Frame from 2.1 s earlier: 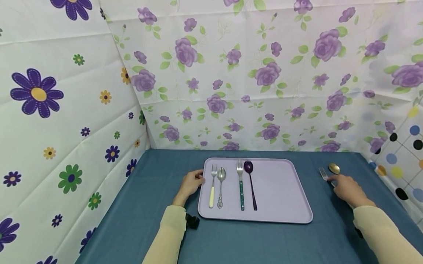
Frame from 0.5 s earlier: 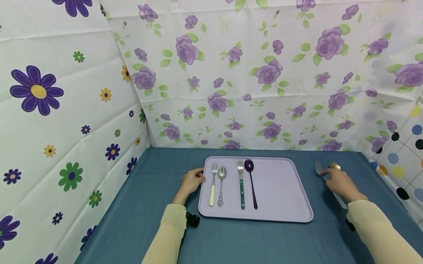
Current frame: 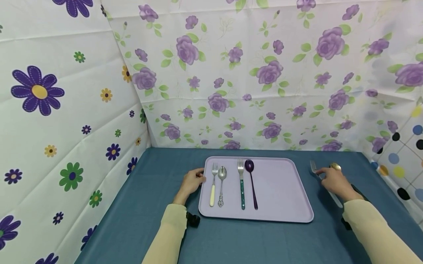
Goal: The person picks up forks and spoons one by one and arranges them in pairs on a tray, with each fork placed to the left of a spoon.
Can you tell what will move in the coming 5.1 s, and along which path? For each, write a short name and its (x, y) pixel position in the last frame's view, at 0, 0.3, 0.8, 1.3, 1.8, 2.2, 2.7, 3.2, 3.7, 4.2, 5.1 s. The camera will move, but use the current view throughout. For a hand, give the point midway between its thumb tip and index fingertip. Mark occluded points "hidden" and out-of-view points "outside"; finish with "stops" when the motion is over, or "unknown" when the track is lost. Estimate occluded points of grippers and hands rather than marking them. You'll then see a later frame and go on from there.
fork with light blue handle: (326, 184) (323, 185) (320, 184) (314, 183) (308, 182) (302, 182) (299, 181) (293, 181) (288, 181) (281, 181) (273, 184)
right hand: (316, 176) (314, 176) (311, 176) (305, 177) (299, 175) (293, 174) (289, 174) (283, 173) (278, 174) (273, 175) (267, 176)

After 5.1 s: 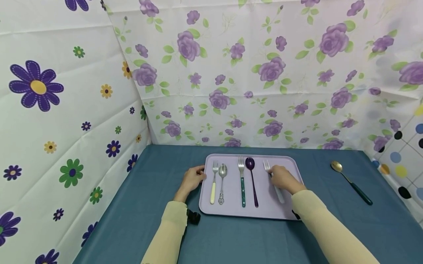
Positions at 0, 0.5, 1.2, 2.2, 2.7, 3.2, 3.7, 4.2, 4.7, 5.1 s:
right hand: (267, 174) (267, 179) (266, 181) (266, 176) (273, 169) (287, 165) (301, 165) (313, 166) (319, 167) (323, 168)

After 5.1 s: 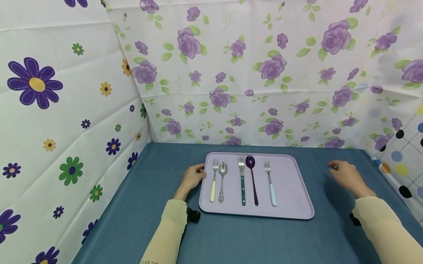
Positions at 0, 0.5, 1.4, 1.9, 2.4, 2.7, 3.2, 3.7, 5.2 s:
gold spoon with dark green handle: (351, 181) (351, 181) (351, 181) (351, 181) (351, 181) (350, 181) (350, 181) (350, 180) (326, 178)
right hand: (324, 167) (331, 168) (343, 171) (343, 173) (346, 178) (346, 179) (345, 179) (342, 177) (317, 172)

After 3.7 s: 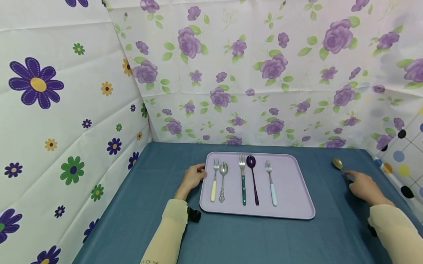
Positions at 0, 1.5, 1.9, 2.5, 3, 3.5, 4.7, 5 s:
gold spoon with dark green handle: (351, 180) (328, 177) (322, 178) (315, 179) (310, 178) (306, 178) (293, 183) (289, 183)
right hand: (344, 177) (318, 171) (313, 171) (305, 173) (300, 172) (296, 173) (285, 177) (282, 179)

